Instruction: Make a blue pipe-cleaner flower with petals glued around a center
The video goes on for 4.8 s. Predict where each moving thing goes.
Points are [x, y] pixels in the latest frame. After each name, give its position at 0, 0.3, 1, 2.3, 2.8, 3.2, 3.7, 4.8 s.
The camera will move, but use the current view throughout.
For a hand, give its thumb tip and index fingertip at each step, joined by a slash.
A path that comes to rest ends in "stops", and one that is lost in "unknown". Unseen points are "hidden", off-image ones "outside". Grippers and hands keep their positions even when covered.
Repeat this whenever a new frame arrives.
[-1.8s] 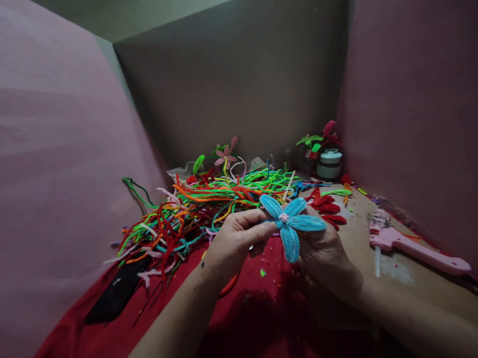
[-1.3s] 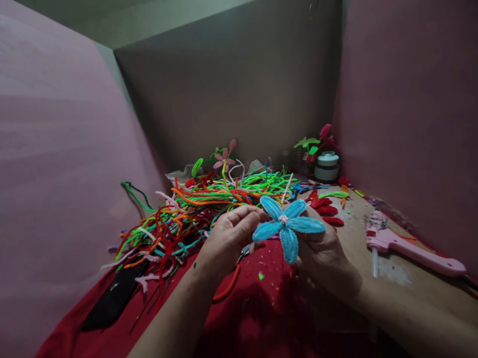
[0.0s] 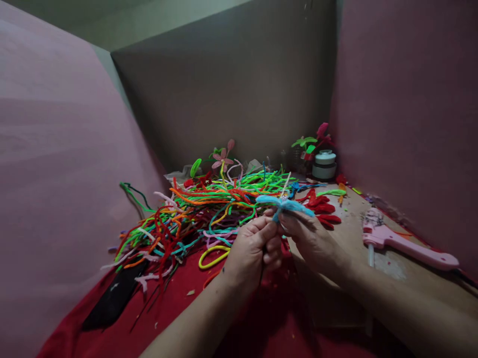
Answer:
blue pipe-cleaner flower: [282, 206] [282, 208] [277, 210] [282, 216] [277, 222] [281, 217] [284, 216] [280, 221]
left hand: [277, 221]/[279, 231] [281, 227]/[282, 237] [274, 229]/[270, 248] [277, 227]/[283, 244] [283, 232]/[274, 254] [265, 221]/[244, 195] [280, 236]/[266, 201] [286, 239]/[266, 198]
right hand: [280, 215]/[272, 217] [281, 217]/[273, 225] [273, 227]/[268, 234] [281, 233]/[278, 250] [281, 236]/[278, 242] [283, 233]/[279, 238] [286, 232]/[275, 232] [282, 236]/[281, 244]

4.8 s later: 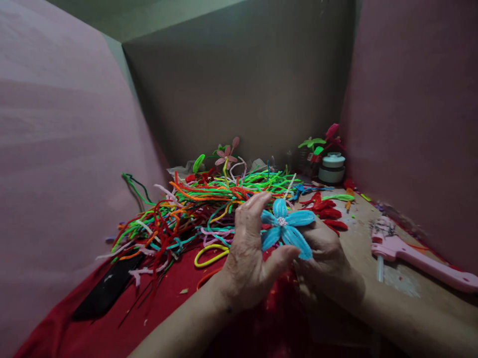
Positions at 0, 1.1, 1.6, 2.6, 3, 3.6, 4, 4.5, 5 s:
blue pipe-cleaner flower: [282, 223] [284, 208] [285, 208] [284, 209] [288, 210] [287, 213] [283, 215] [285, 218] [287, 212]
left hand: [288, 243]/[269, 197] [275, 229]/[283, 222] [280, 222]/[283, 231] [279, 225]/[281, 235] [282, 234]/[284, 238] [281, 232]/[278, 247] [273, 235]/[273, 253] [271, 235]/[276, 254] [279, 237]/[275, 244]
right hand: [284, 239]/[282, 248] [279, 219]/[267, 215] [283, 218]/[268, 212] [281, 219]/[268, 216] [285, 219]/[275, 216] [281, 225]/[273, 230] [282, 233]/[273, 241] [283, 233]/[275, 240] [286, 221]/[273, 216]

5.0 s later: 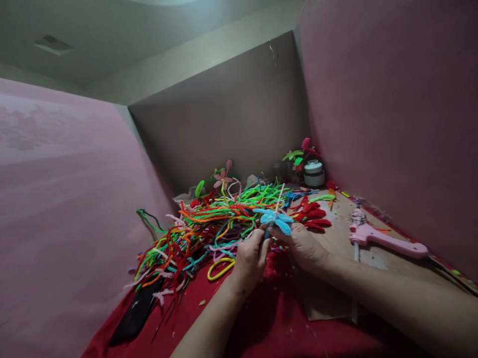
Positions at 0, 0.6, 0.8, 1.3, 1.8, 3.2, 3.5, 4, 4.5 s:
left hand: [272, 240]/[270, 246] [267, 237]/[269, 247] [266, 237]/[270, 245] [267, 242]/[269, 251] [266, 235]/[269, 247] [262, 245]/[267, 264] [267, 239]/[273, 253] [267, 235]/[268, 248] [264, 234]/[267, 239]
right hand: [272, 226]/[264, 224] [269, 232]/[263, 231] [270, 232]/[262, 231] [268, 232]/[261, 226] [267, 230]/[259, 229] [269, 239]/[264, 244] [269, 234]/[266, 238] [265, 232]/[259, 224] [266, 229]/[260, 232]

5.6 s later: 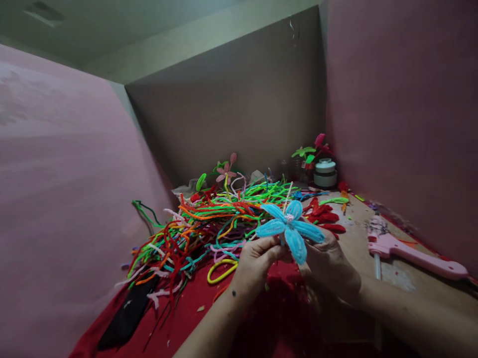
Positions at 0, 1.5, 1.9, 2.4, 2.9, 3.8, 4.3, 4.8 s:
blue pipe-cleaner flower: [288, 222] [289, 224] [288, 231] [288, 216] [284, 220] [286, 222] [287, 222] [281, 219]
left hand: [287, 247]/[298, 254] [284, 263]/[286, 263] [254, 235]/[257, 252] [291, 250]/[283, 234] [278, 242]/[286, 243] [283, 243]/[290, 241] [279, 244]/[286, 247] [280, 239]/[282, 253]
right hand: [288, 237]/[293, 247] [289, 237]/[289, 248] [289, 242]/[285, 243] [284, 227]/[276, 228] [279, 236]/[272, 229] [282, 237]/[272, 232] [280, 240]/[272, 233] [282, 237]/[275, 234]

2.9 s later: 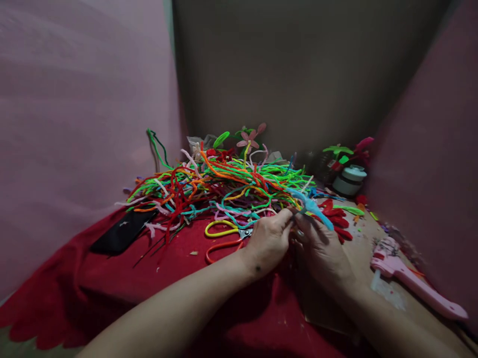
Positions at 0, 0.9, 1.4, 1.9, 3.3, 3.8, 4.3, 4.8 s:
left hand: [292, 223]/[298, 227] [303, 225]/[308, 226] [292, 225]/[295, 231] [302, 220]/[295, 233] [288, 226]/[285, 229] [291, 226]/[294, 228] [302, 220]/[300, 232] [295, 228]/[296, 237]
right hand: [299, 217]/[291, 209] [301, 220]/[291, 212] [296, 222]/[289, 213] [301, 219]/[293, 214] [307, 215]/[297, 210] [310, 214]/[296, 209] [303, 220]/[293, 212] [303, 219]/[292, 212]

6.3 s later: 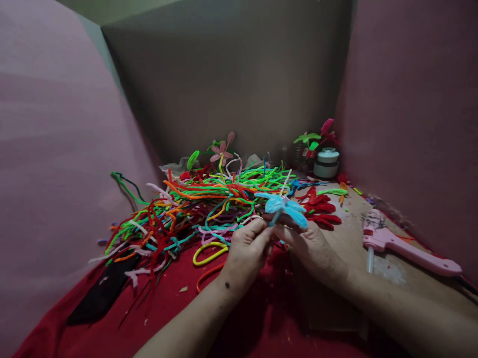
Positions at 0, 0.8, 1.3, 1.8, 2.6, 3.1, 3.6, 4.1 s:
left hand: [276, 228]/[271, 244] [279, 233]/[277, 248] [277, 228]/[282, 232] [275, 228]/[280, 242] [273, 225]/[273, 240] [272, 235]/[277, 236] [274, 228]/[277, 241] [281, 228]/[283, 243]
right hand: [273, 229]/[265, 226] [278, 224]/[266, 218] [275, 226]/[262, 214] [278, 222]/[263, 218] [274, 224]/[261, 218] [275, 223]/[264, 220] stops

